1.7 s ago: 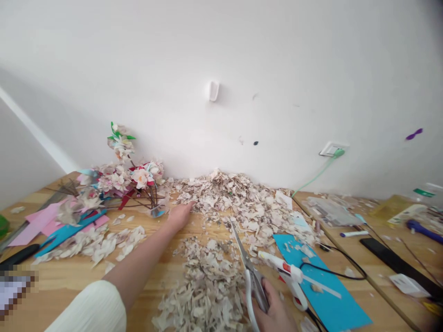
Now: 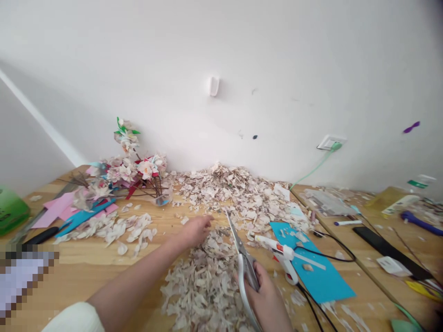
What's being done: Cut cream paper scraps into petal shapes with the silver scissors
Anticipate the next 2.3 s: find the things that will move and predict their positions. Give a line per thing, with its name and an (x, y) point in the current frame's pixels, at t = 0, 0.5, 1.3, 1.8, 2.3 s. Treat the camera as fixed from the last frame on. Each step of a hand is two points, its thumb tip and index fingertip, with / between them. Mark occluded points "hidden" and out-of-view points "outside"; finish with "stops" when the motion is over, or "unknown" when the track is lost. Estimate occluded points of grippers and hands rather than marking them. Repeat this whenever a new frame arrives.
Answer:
silver scissors with white handles: (240, 250) (245, 255) (227, 239) (219, 247) (206, 249)
cream paper scrap: hidden hidden (202, 253) (196, 280) (193, 285)
left hand: (210, 228)/(212, 220) (190, 233)/(199, 219) (199, 258)/(193, 249) (191, 281)/(182, 265) (191, 293)/(182, 268)
right hand: (242, 273)/(244, 263) (246, 280)/(249, 271) (213, 263)/(219, 258) (203, 278)/(211, 268) (194, 287)/(205, 273)

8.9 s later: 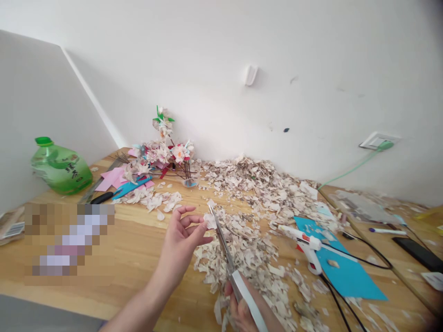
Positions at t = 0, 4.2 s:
cream paper scrap: (210, 221) (211, 212)

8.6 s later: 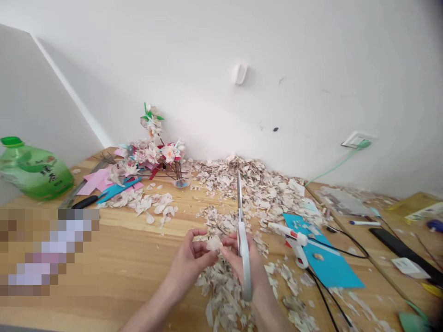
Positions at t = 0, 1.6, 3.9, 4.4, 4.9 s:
silver scissors with white handles: (242, 222) (215, 259) (215, 269) (217, 268) (218, 267)
cream paper scrap: (214, 243) (195, 221) (194, 230) (197, 228) (196, 227)
left hand: (217, 251)/(206, 235) (194, 223)/(183, 218) (194, 229)/(182, 218) (193, 230)/(182, 219) (191, 226)/(181, 218)
right hand: (222, 245)/(231, 237) (208, 284)/(201, 273) (220, 309)/(210, 295) unknown

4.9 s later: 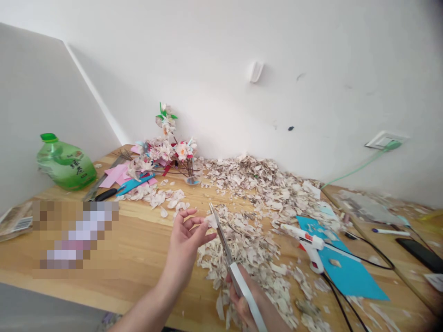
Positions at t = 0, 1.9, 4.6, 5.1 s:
silver scissors with white handles: (231, 261) (242, 220) (237, 258) (237, 258)
cream paper scrap: (211, 221) (220, 238) (213, 220) (212, 219)
left hand: (206, 220)/(195, 212) (221, 237)/(210, 222) (210, 221)/(197, 214) (209, 219)/(195, 212)
right hand: (239, 290)/(226, 281) (224, 238)/(234, 237) (238, 262)/(232, 275) (238, 268)/(233, 259)

